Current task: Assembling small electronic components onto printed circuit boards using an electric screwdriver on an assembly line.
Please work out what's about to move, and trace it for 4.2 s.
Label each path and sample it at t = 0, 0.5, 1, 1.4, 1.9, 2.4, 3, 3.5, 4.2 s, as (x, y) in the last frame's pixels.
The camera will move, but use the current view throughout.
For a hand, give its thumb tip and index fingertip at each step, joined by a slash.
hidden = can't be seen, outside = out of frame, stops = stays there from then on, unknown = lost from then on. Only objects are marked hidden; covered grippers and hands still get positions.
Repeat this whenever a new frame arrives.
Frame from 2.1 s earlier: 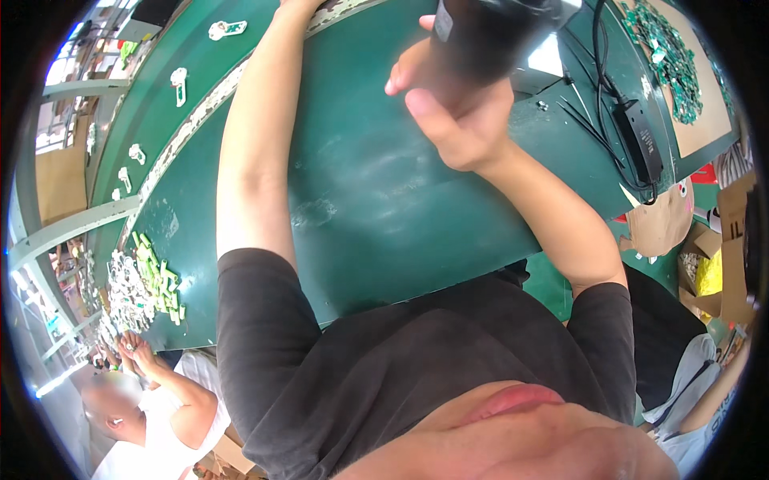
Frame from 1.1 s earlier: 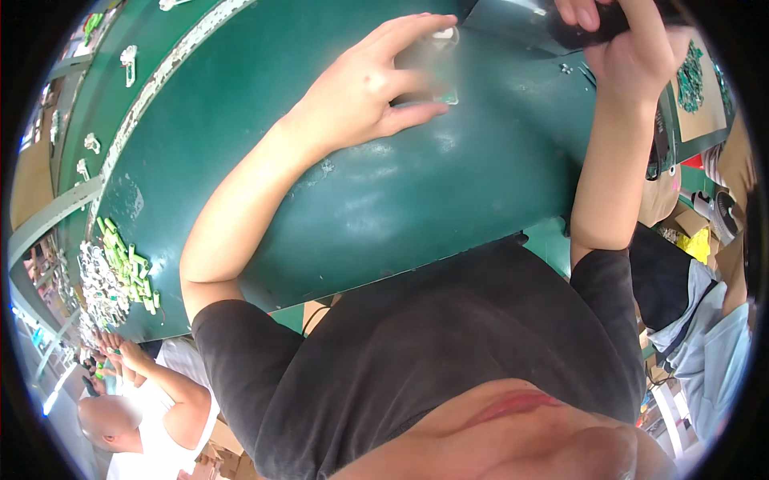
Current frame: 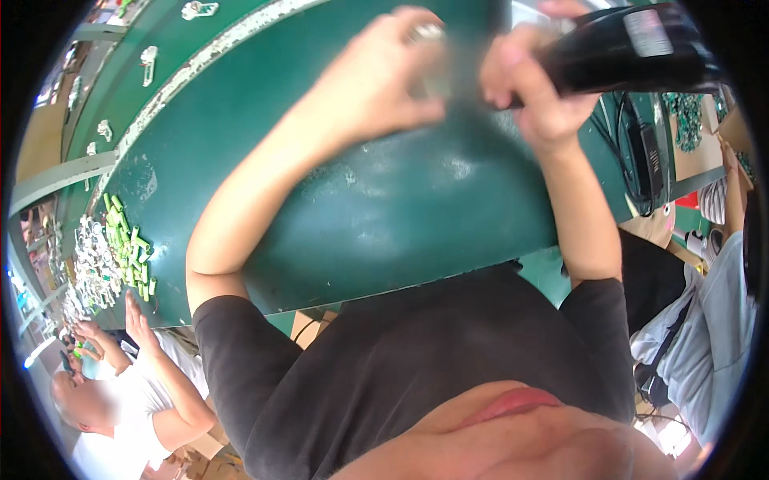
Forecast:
black electric screwdriver: (613, 52) (563, 34) (565, 39) (557, 30) (554, 34) (564, 37) (571, 47) (537, 11) (675, 90)
left hand: (436, 90)/(434, 66) outside (517, 467)/(581, 455) (440, 440)/(503, 456) (416, 461)/outside (484, 463)/outside (524, 353)/(543, 398) outside outside
right hand: (510, 54)/(545, 2) (471, 56)/(503, 6) (472, 60)/(504, 11) (470, 56)/(497, 7) (466, 58)/(499, 5) (466, 56)/(499, 2) (475, 62)/(508, 17) (460, 46)/(494, 2) unknown

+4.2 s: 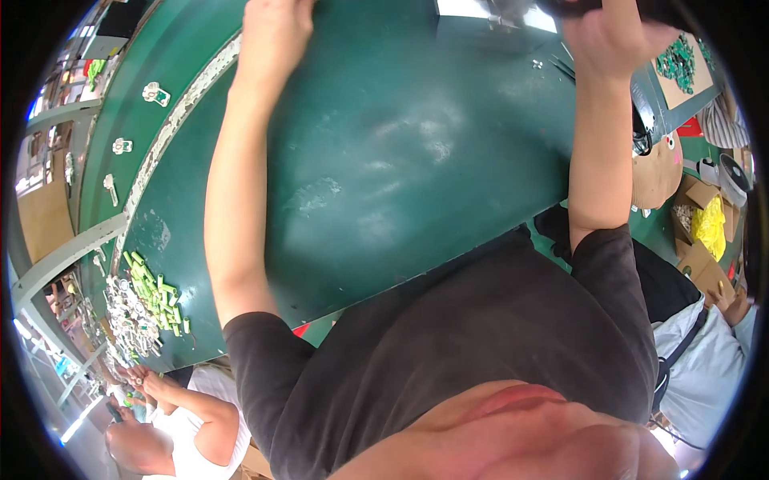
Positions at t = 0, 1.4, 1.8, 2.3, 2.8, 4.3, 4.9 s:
black electric screwdriver: (613, 7) (488, 39) (522, 20) (555, 3) outside (524, 11) (496, 10)
clear housing with green circuit board: hidden (361, 108) (361, 106) (311, 47) hidden hidden hidden
left hand: outside (431, 133)/(430, 107) (430, 132)/(432, 107) (372, 73)/(361, 44) outside (425, 119)/(426, 99) (422, 122)/(416, 103)

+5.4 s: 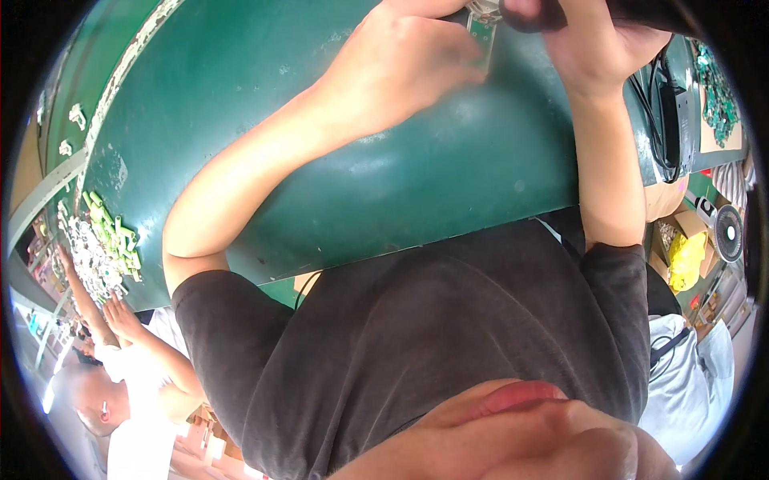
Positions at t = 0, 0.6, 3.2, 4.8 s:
black electric screwdriver: (631, 10) (544, 20) (636, 40) (636, 34)
clear housing with green circuit board: hidden hidden (471, 15) (482, 29)
left hand: (477, 81)/(475, 54) (463, 71)/(474, 51) (470, 45)/(470, 19) (471, 74)/(468, 49)

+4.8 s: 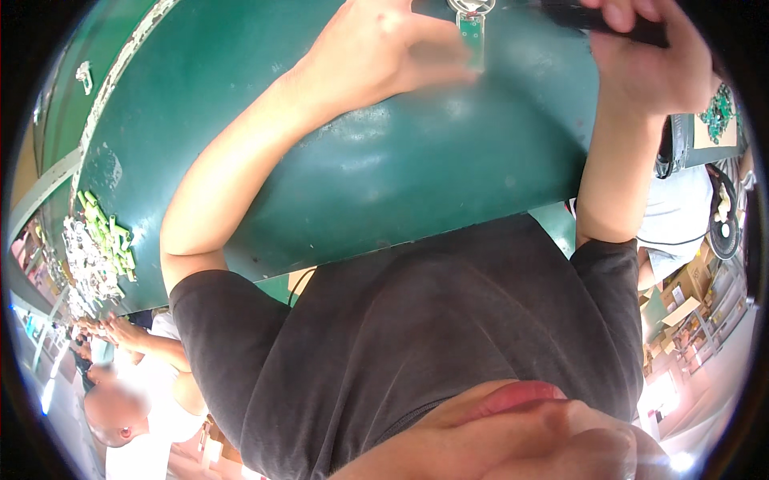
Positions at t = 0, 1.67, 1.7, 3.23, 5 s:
black electric screwdriver: (619, 22) hidden hidden (622, 13) (643, 25)

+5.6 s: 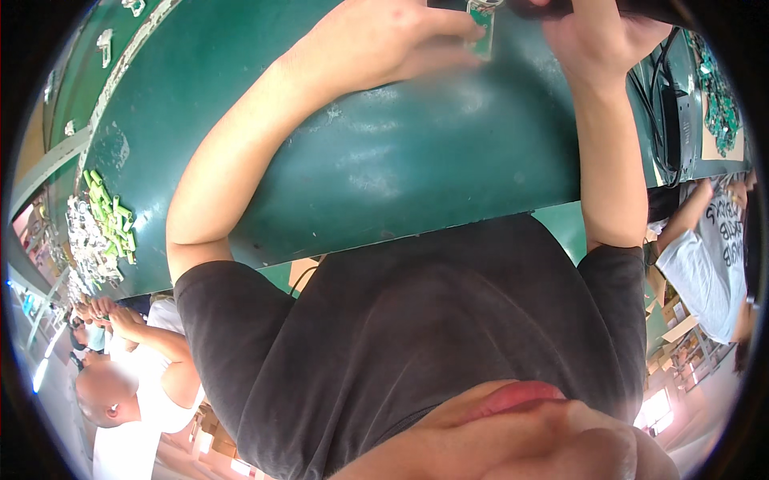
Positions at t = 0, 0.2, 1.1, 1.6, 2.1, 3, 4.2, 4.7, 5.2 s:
black electric screwdriver: (625, 6) outside outside (607, 6) (641, 35) (550, 25) outside outside outside
clear housing with green circuit board: hidden hidden outside outside (486, 31) (484, 37) hidden hidden hidden

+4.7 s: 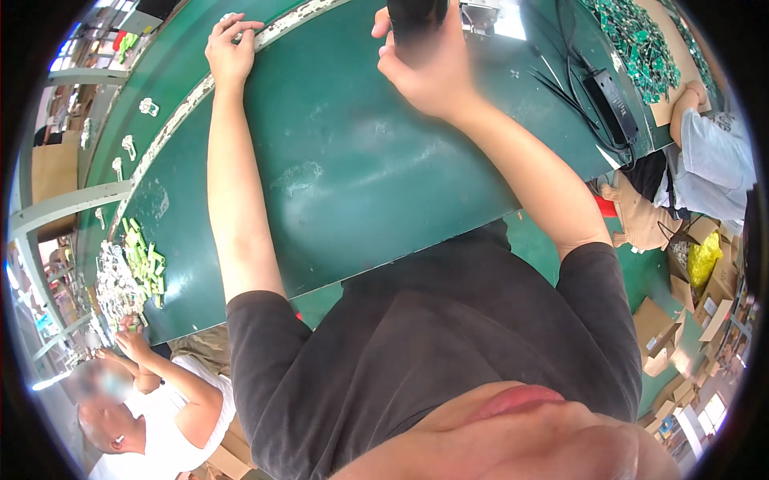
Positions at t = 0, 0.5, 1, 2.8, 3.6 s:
black electric screwdriver: (417, 22) (418, 30) (420, 31) hidden (432, 47)
clear housing with green circuit board: (234, 26) (231, 34) (231, 32) (395, 95) (406, 109)
left hand: (249, 28)/(256, 20) (241, 26)/(250, 17) (241, 24)/(248, 16) (398, 117)/(396, 91) (403, 132)/(412, 108)

